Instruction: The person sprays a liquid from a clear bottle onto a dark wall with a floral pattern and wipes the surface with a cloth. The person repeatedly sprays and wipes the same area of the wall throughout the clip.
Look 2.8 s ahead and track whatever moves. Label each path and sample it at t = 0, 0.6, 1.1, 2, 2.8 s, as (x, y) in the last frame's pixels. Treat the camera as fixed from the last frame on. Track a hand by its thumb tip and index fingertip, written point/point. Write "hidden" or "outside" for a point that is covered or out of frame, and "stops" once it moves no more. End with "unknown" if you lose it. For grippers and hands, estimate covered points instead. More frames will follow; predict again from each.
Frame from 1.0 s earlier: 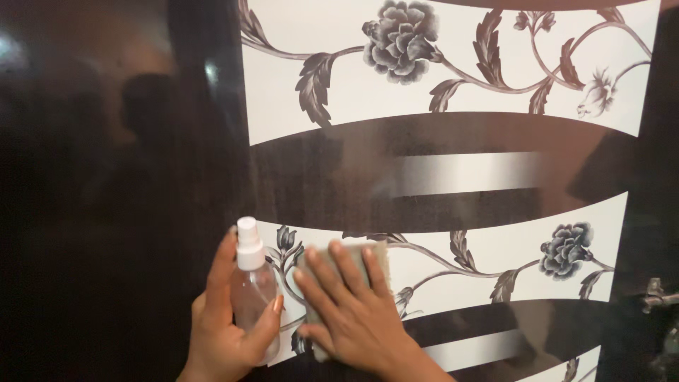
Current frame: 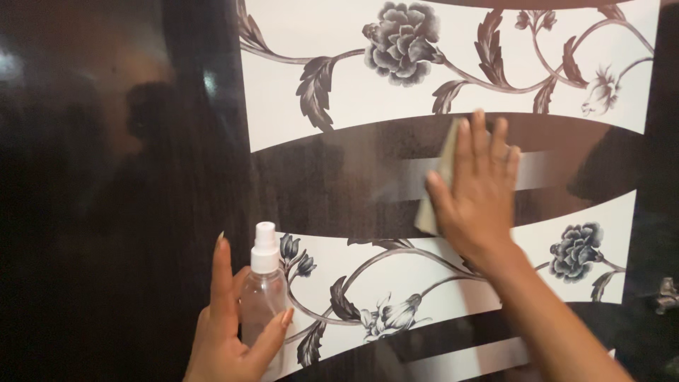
clear spray bottle with white nozzle: (264, 299) (257, 312) stops
grey-green cleaning cloth: (458, 180) (512, 181) (386, 322) (518, 214) (504, 258)
left hand: (278, 315)/(219, 240) (274, 318)/(240, 252) (270, 322)/(230, 259) (275, 326)/(242, 262) (277, 323)/(237, 261)
right hand: (429, 179)/(459, 124) (481, 172)/(513, 119) (362, 367)/(341, 324) (494, 213)/(524, 166) (487, 263)/(486, 229)

